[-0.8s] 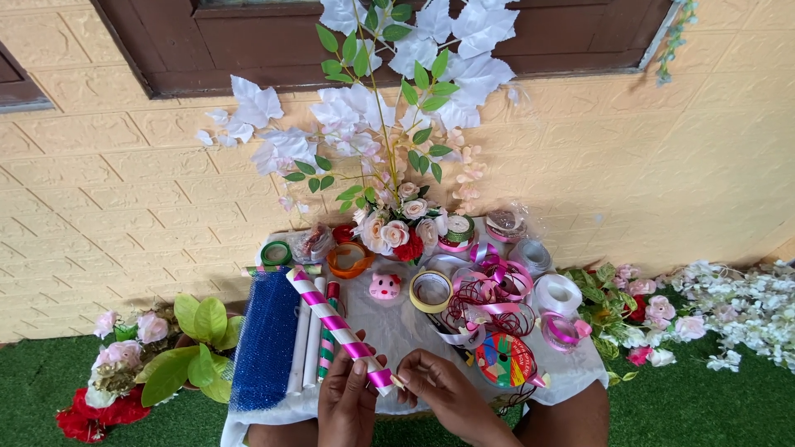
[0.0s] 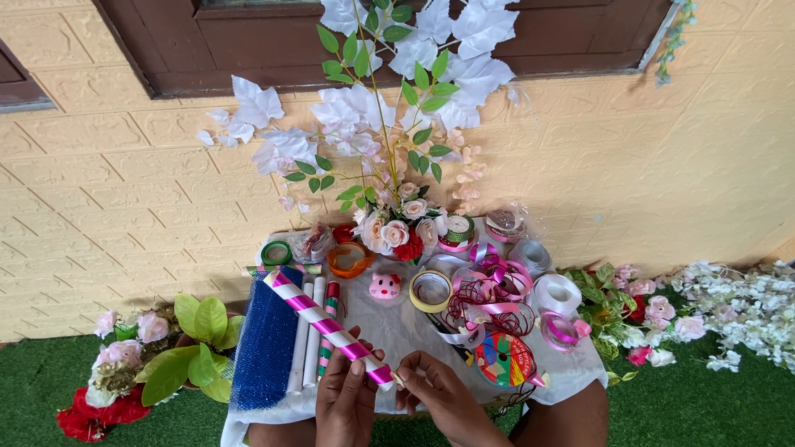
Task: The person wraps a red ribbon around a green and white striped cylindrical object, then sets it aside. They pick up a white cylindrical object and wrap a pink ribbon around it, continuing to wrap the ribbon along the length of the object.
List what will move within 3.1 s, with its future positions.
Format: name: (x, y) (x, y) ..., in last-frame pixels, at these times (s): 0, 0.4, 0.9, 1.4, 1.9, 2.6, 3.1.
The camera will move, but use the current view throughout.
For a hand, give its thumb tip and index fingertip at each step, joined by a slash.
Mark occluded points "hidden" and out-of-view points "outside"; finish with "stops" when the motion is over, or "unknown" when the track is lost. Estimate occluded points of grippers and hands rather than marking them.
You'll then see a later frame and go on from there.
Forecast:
white tube wrapped in pink ribbon: (329, 329) (331, 329) (330, 327) (330, 334) (325, 353) stops
left hand: (358, 362)/(356, 329) (359, 363)/(356, 331) (368, 365)/(357, 337) (372, 369)/(359, 338) (373, 378)/(369, 345) (375, 377)/(372, 345) (379, 376)/(373, 347)
right hand: (399, 367)/(398, 380) (402, 367)/(400, 379) (393, 380)/(390, 371) (389, 374)/(397, 380) (396, 372)/(393, 364) (397, 368)/(402, 368) (402, 365)/(403, 366)

